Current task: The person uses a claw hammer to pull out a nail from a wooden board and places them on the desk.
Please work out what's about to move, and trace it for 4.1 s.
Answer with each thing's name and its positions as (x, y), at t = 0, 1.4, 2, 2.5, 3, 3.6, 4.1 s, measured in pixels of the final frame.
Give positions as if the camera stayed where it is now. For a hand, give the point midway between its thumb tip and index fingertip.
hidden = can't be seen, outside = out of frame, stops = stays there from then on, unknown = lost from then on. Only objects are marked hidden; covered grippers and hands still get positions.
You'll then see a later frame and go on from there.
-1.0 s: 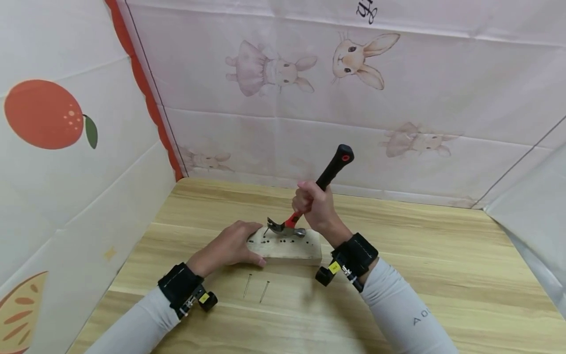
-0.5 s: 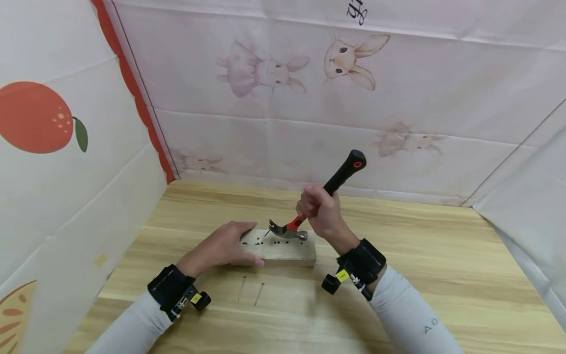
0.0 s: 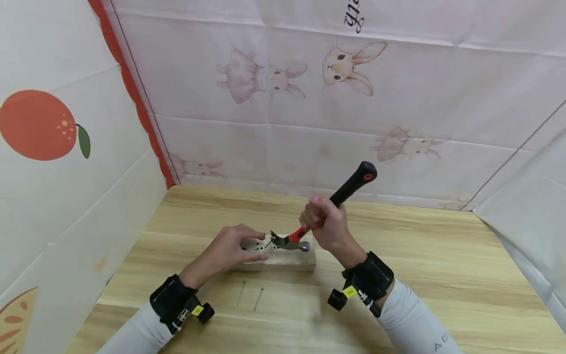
claw hammer with black and red handle: (324, 211) (326, 224) (333, 227) (335, 230) (337, 232) (352, 234) (379, 271)
thin metal nail: (268, 244) (255, 235) (233, 268) (231, 282) (231, 286) (231, 292) hidden
left hand: (264, 246) (251, 242) (226, 274) (220, 288) (223, 289) (236, 262) (249, 262)
right hand: (314, 208) (316, 222) (323, 225) (324, 227) (327, 229) (338, 231) (366, 257)

